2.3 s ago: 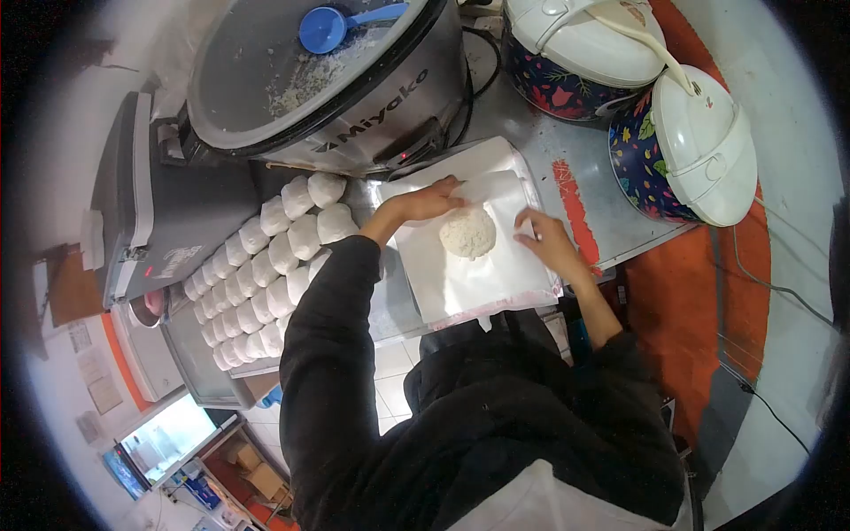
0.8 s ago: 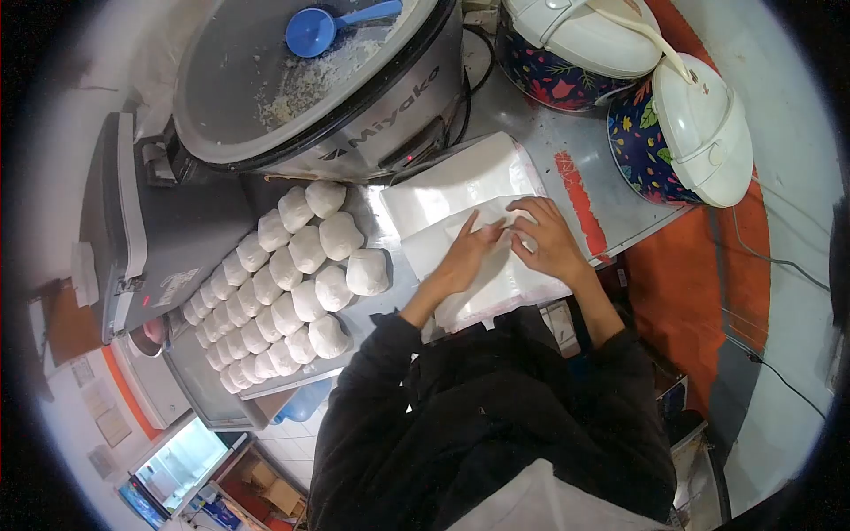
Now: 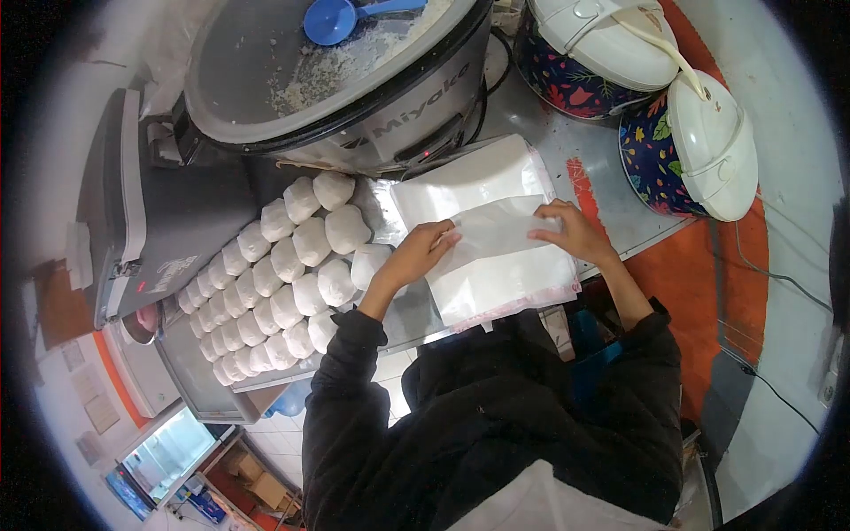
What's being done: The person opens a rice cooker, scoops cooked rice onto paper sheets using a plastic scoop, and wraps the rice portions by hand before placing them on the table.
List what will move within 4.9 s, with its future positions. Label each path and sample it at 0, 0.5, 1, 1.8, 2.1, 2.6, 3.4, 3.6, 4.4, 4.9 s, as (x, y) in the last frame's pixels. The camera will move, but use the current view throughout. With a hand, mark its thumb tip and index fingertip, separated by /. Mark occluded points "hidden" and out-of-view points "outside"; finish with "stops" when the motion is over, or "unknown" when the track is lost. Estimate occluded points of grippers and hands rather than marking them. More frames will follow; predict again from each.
rice portion with paper wrapper: (494, 228) (486, 231) (488, 235) (488, 232) (502, 255) (481, 267) (370, 347) (359, 322) (346, 316) (353, 317)
left hand: (457, 243)/(452, 232) (456, 239)/(443, 226) (459, 267)/(463, 245) (454, 227)/(451, 218) (483, 230)/(477, 224) (491, 258)/(473, 243) (377, 332)/(363, 324) (376, 310)/(332, 315) (366, 307)/(336, 296) (184, 139)/(183, 128)
right hand: (532, 225)/(538, 212) (516, 210)/(517, 200) (520, 222)/(513, 216) (515, 212)/(503, 198) (523, 251)/(518, 237) (506, 260)/(506, 247) (375, 304)/(367, 270) (370, 291)/(343, 270) (265, 213)/(233, 204) (392, 10)/(378, 8)

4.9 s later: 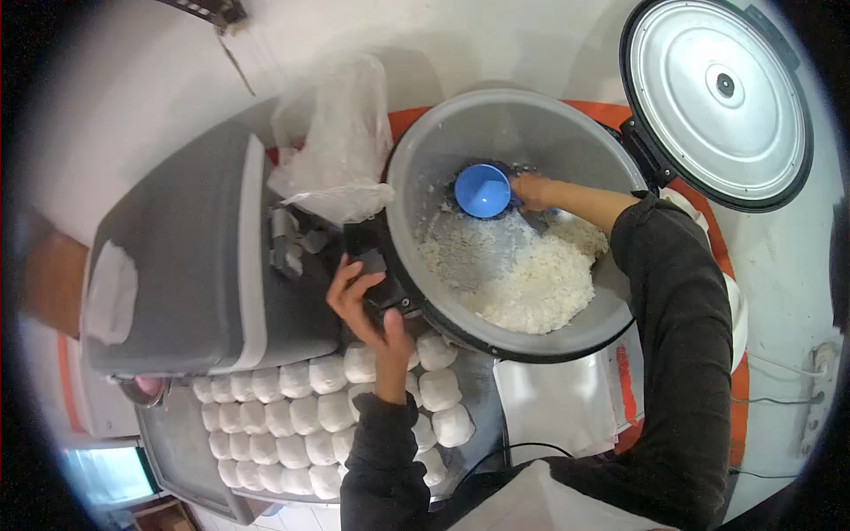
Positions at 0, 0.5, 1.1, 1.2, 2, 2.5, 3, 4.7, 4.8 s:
blue plastic scoop: (483, 191) (547, 218) (491, 269) (485, 251) (463, 282) (474, 287) (458, 188) hidden (517, 216)
rice portion with paper wrapper: hidden hidden hidden hidden hidden hidden (455, 194) (558, 400) (558, 400)
left hand: (394, 291)/(371, 264) (397, 310)/(375, 278) (403, 302)/(375, 275) (390, 308)/(369, 276) (391, 307)/(376, 277) (393, 311)/(375, 276) (393, 304)/(368, 265) unknown
right hand: (526, 197)/(512, 188) (586, 204)/(555, 197) (527, 267)/(501, 254) (521, 250)/(498, 238) (508, 280)/(477, 261) (526, 299)/(486, 271) (522, 271)/(499, 235) unknown

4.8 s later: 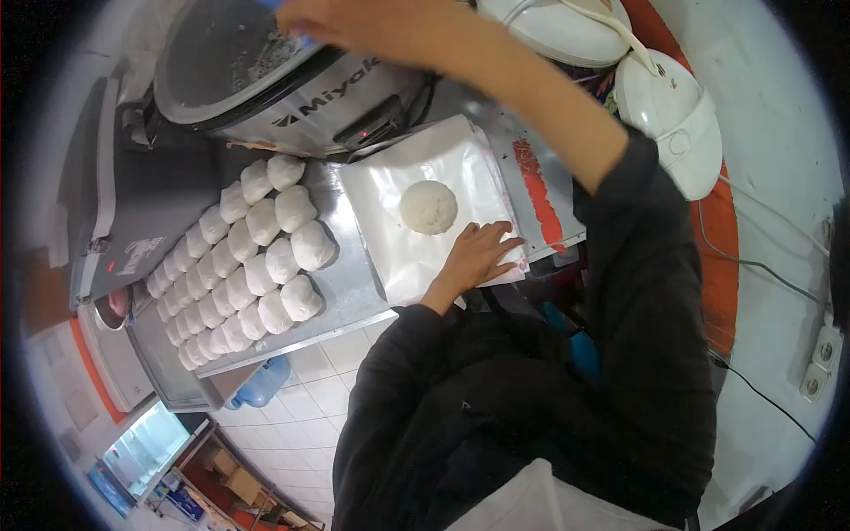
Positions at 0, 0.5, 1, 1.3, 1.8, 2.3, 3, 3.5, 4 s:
blue plastic scoop: (290, 16) (316, 13) stops
left hand: (510, 258)/(519, 238) (517, 257)/(518, 234) (489, 243)/(487, 220) (487, 252)/(487, 244) (413, 185)/(411, 170) (440, 207)/(459, 177) (450, 203)/(453, 174) (432, 210)/(435, 190) (402, 220)/(391, 210)
right hand: (334, 17)/(324, 8) (534, 230)/(535, 222) (527, 230)/(524, 228) (442, 164)/(460, 163) (462, 160)/(453, 140) (503, 212)/(499, 204) (460, 198)/(449, 189) (465, 190)/(471, 177) (463, 182)/(467, 170)

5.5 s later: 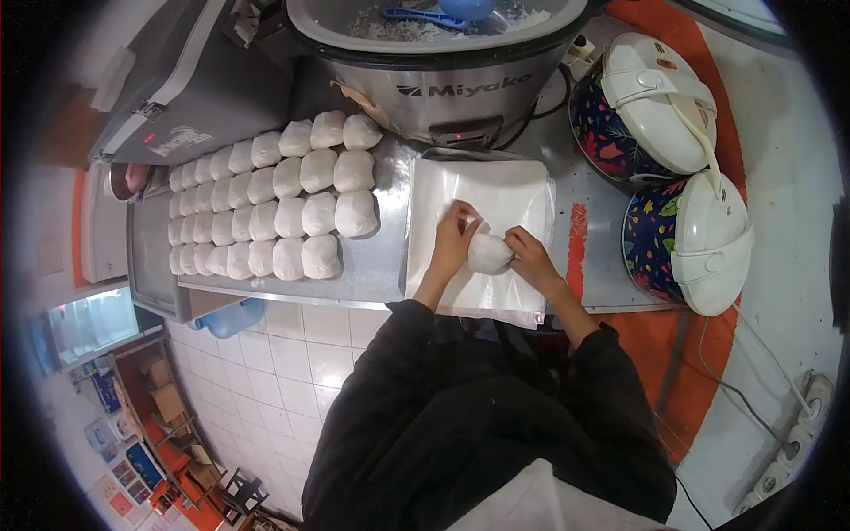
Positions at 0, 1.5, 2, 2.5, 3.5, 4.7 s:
blue plastic scoop: (464, 8) (464, 8) (453, 16) outside (515, 25) (531, 40)
rice portion with paper wrapper: (489, 252) (353, 248) hidden hidden hidden hidden
left hand: (480, 217)/(476, 214) (365, 236)/(328, 213) (282, 34)/(265, 38) (281, 39)/(270, 42) (285, 43)/(278, 41) (295, 48)/(286, 44)
right hand: (512, 254)/(508, 239) outside (427, 14)/outside outside outside (525, 31)/(521, 26)

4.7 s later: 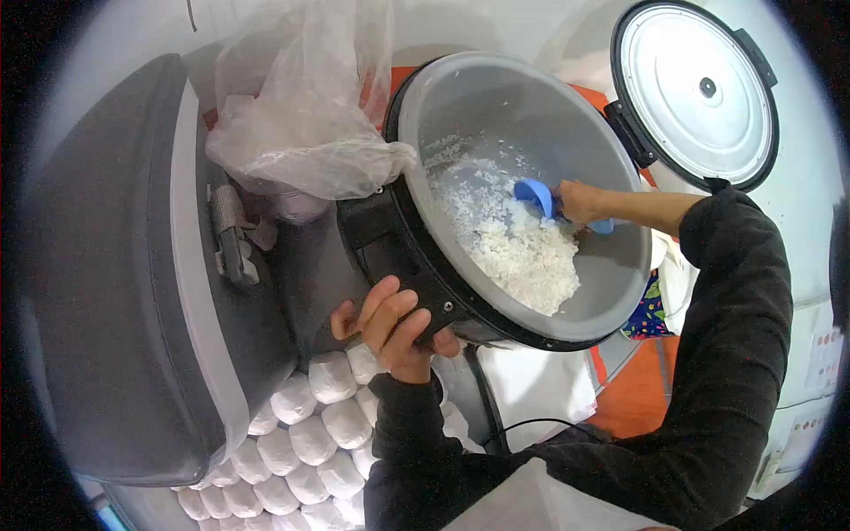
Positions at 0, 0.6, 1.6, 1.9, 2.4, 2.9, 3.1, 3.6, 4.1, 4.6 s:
blue plastic scoop: (535, 196) (534, 215) (443, 267) (479, 276) (504, 256) (651, 283) (592, 355) (538, 377) (605, 244) (588, 224)
rice portion with paper wrapper: hidden hidden hidden hidden (505, 258) (666, 289) (597, 357) (570, 369) (548, 378) (548, 378)
left hand: (444, 322)/(422, 316) (443, 319)/(412, 319) (442, 316)/(407, 315) (434, 317)/(409, 309) (435, 322)/(413, 312) (510, 364)/(493, 349) (547, 401)/(540, 368) (534, 412)/(522, 365) (589, 405)/(590, 397) (587, 402)/(593, 388)
right hand: (560, 207)/(543, 194) (558, 218)/(549, 212) (509, 283)/(476, 252) (550, 288)/(507, 246) (562, 253)/(523, 227) (681, 340)/(656, 335) (623, 373)/(609, 365) (572, 374)/(560, 377) (660, 251)/(653, 235) (609, 365)/(605, 360)

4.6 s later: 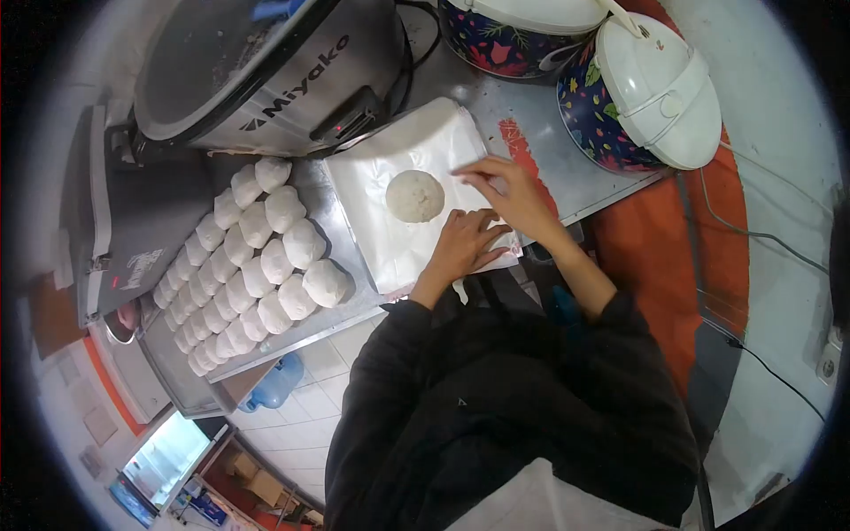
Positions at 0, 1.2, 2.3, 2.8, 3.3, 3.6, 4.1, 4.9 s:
left hand: (502, 245)/(507, 224) (491, 248)/(494, 241) (407, 170)/(418, 155) (431, 197)/(443, 163) (436, 215)/(445, 179) (397, 225)/(402, 201) (382, 193)/(372, 183) (380, 231)/(382, 211)
right hand: (461, 173)/(451, 164) (519, 199)/(518, 185) (461, 159)/(462, 142) (485, 228)/(471, 217) (466, 213)/(455, 194) (453, 171)/(461, 158) (445, 168)/(444, 152) (438, 177)/(437, 171)

